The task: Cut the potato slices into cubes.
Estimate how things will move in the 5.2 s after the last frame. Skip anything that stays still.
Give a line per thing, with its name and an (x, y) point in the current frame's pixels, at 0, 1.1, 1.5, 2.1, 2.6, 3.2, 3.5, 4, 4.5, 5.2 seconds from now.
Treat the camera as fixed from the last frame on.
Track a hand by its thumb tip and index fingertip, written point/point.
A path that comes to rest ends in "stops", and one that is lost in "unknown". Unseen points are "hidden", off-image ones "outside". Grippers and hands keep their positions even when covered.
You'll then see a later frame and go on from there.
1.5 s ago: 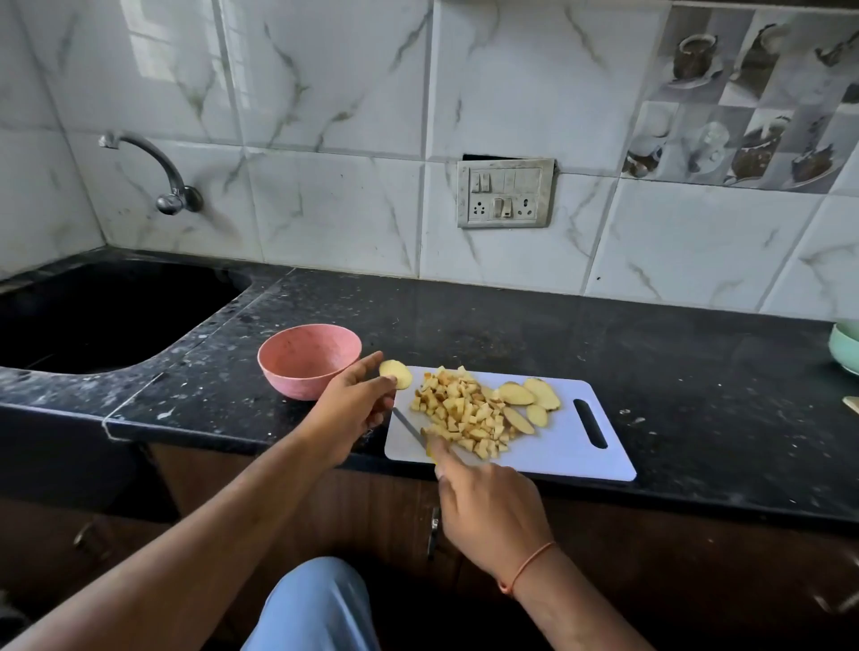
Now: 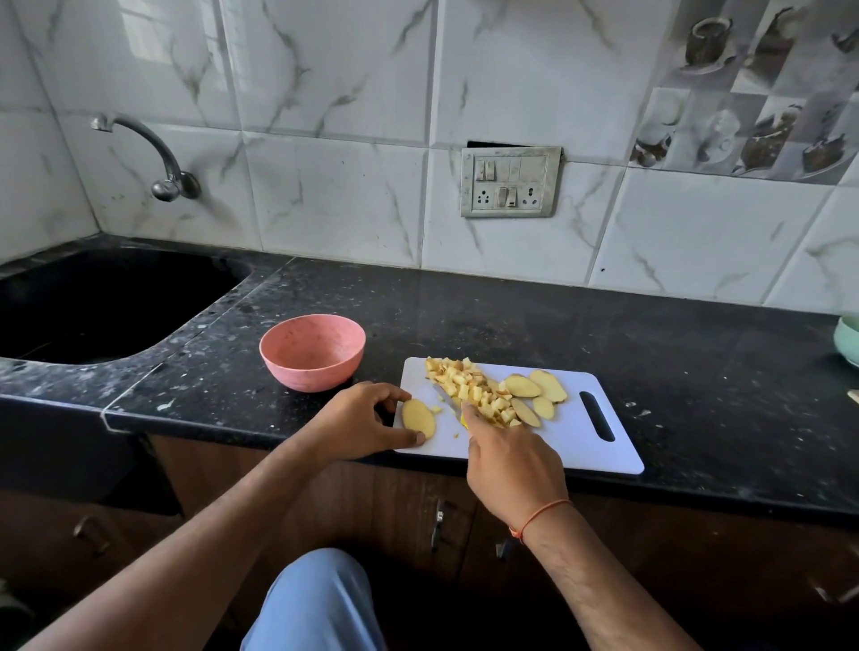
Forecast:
yellow-handled knife: (459, 415) (435, 416) (435, 417) (453, 444) (426, 414) (454, 468) (437, 426) (418, 412) (444, 467) (415, 419)
left hand: (422, 436)/(411, 394) (421, 431)/(410, 393) (422, 429)/(409, 396) (419, 434)/(407, 394) (416, 430)/(406, 395) (419, 432)/(405, 398) (413, 431)/(401, 403) stops
right hand: (474, 429)/(466, 388) (448, 439)/(444, 392) (448, 446)/(437, 399) (465, 467)/(458, 416) (440, 439)/(430, 393) (471, 491)/(462, 436) (449, 450)/(442, 402) (432, 437)/(420, 394) (463, 500)/(453, 439) (429, 445)/(423, 397)

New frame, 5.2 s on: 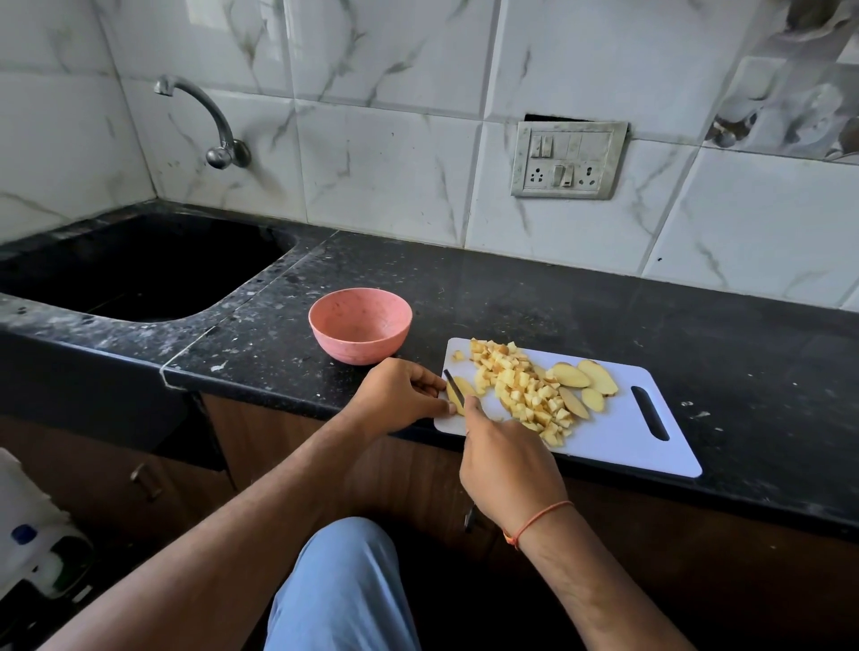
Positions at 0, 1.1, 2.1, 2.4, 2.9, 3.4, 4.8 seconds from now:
yellow-handled knife: (462, 400) (523, 429) (492, 413) (494, 412) (492, 412) (484, 408) (472, 406)
left hand: (453, 408)/(444, 390) (453, 403)/(476, 370) (452, 413)/(449, 382) (435, 409)/(449, 382) (434, 409)/(449, 383) (454, 410)/(451, 382) (456, 406)/(447, 384)
right hand: (475, 428)/(470, 379) (533, 453)/(529, 404) (501, 442)/(499, 393) (505, 444)/(503, 394) (498, 445)/(499, 395) (496, 442)/(495, 391) (491, 442)/(485, 390)

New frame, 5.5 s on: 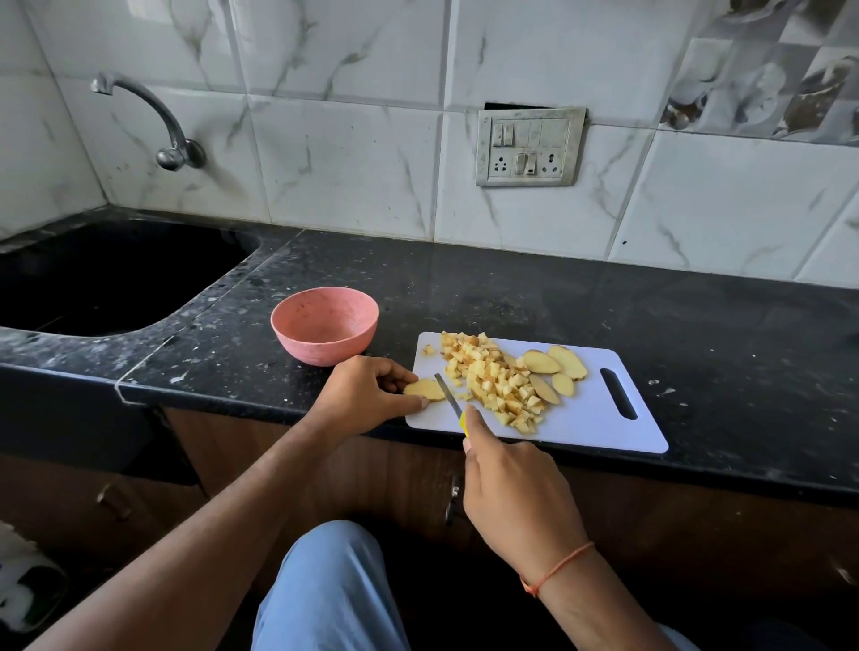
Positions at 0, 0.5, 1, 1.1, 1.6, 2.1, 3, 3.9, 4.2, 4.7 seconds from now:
yellow-handled knife: (458, 411) (435, 401) (478, 429) (471, 421) (431, 398) (453, 431) (436, 409) (452, 425) (508, 395) (608, 346)
oval potato slice: (424, 389) (426, 390) (429, 389) (428, 388) (428, 389) (428, 388) (428, 386) (430, 386) (431, 386) (445, 382)
left hand: (424, 404)/(415, 382) (422, 402)/(417, 383) (429, 406)/(420, 378) (428, 404)/(418, 377) (421, 403)/(417, 386) (423, 400)/(419, 385) (421, 402)/(414, 385) (422, 397)/(417, 384) (423, 399)/(417, 382) (445, 392)/(438, 376)
right hand: (466, 435)/(465, 389) (454, 434)/(445, 383) (490, 454)/(486, 403) (480, 446)/(478, 394) (443, 426)/(439, 379) (469, 462)/(462, 406) (445, 431)/(444, 387) (476, 457)/(463, 400) (532, 420)/(514, 376) (628, 373)/(616, 344)

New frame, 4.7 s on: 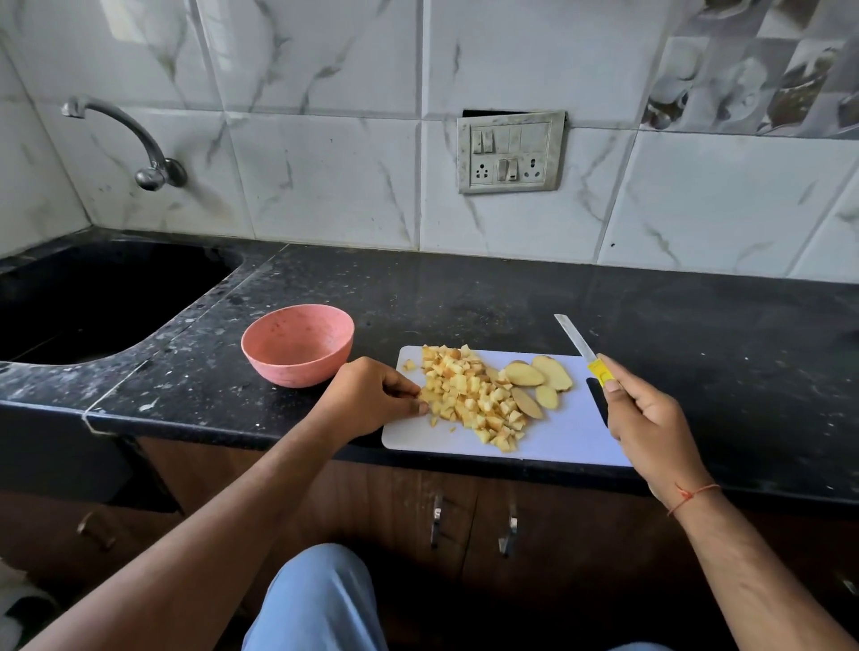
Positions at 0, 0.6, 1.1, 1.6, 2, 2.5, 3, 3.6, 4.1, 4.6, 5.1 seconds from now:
yellow-handled knife: (589, 357) (603, 357) (610, 354) (610, 356) (525, 391) (467, 433) (438, 426) (424, 418) (445, 457) (413, 414) (435, 463)
rounded potato slice: (523, 375) (523, 375) (532, 375) (495, 338) (401, 399) (397, 408) (414, 412) stops
left hand: (424, 410)/(418, 393) (478, 347)/(473, 349) (524, 379)/(531, 354) (487, 327)/(478, 342) (389, 385)/(397, 385) (397, 416)/(398, 401) (412, 428)/(406, 390) (413, 427)/(406, 394) stops
right hand: (611, 385)/(598, 355) (625, 381)/(614, 352) (629, 378)/(620, 349) (631, 380)/(619, 351) (549, 424)/(537, 380) (483, 460)/(473, 416) (448, 445)/(446, 400) (438, 449)/(433, 400) (458, 486)/(455, 426) (434, 450)/(423, 395) (453, 501)/(445, 434)

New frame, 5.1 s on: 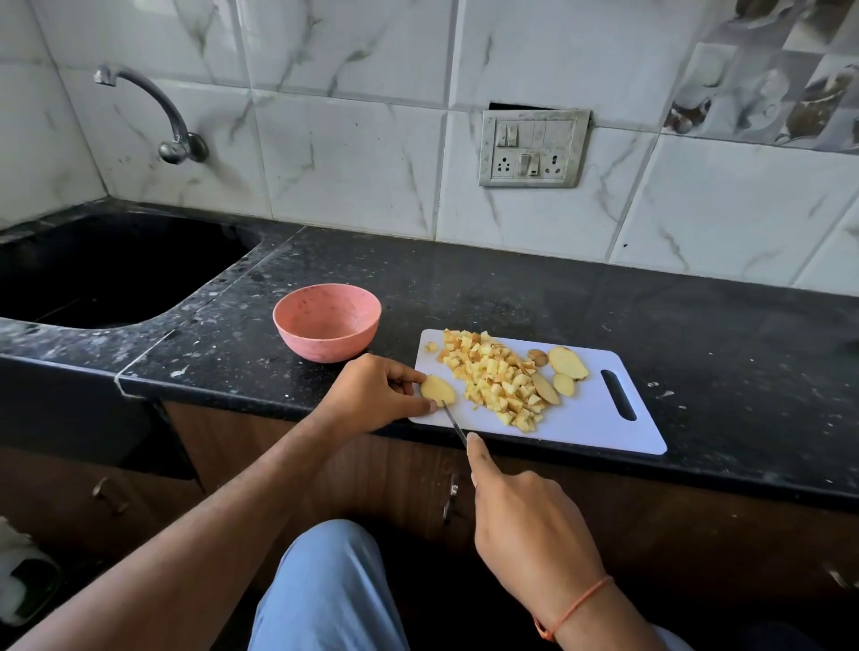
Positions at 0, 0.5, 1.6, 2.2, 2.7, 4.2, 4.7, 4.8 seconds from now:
yellow-handled knife: (463, 438) (448, 408) (478, 442) (484, 421) (484, 418) (492, 425) (450, 398) (450, 399)
left hand: (434, 406)/(425, 379) (427, 405)/(420, 386) (433, 405)/(421, 380) (434, 402)/(451, 377) (433, 408)/(433, 375) (441, 404)/(433, 381) stops
right hand: (480, 474)/(474, 411) (461, 435)/(456, 384) (497, 477)/(492, 415) (497, 444)/(491, 397) (495, 437)/(491, 393) (503, 448)/(500, 397) (465, 430)/(461, 377) (464, 430)/(459, 377)

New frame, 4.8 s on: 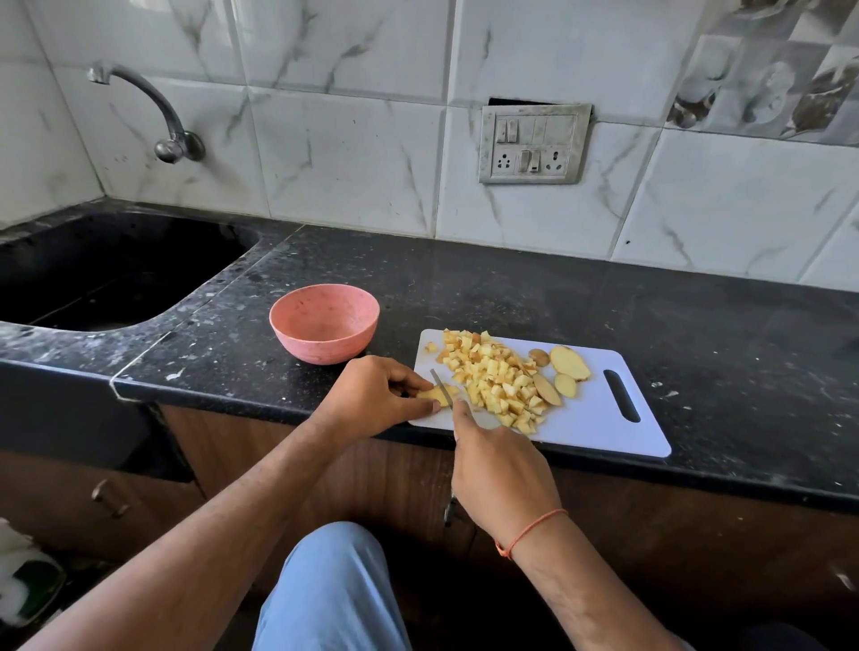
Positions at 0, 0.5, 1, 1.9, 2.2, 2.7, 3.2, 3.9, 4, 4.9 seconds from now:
yellow-handled knife: (450, 401) (488, 436) (464, 413) (477, 434) (477, 423) (455, 414) (448, 413) (466, 417) (463, 415) (440, 409)
right hand: (463, 434)/(459, 379) (507, 464)/(496, 405) (473, 436)/(470, 391) (495, 472)/(483, 416) (491, 451)/(495, 447) (467, 431)/(473, 433) (468, 440)/(469, 447) (480, 441)/(489, 468) (474, 435)/(483, 462) (464, 448)/(462, 440)

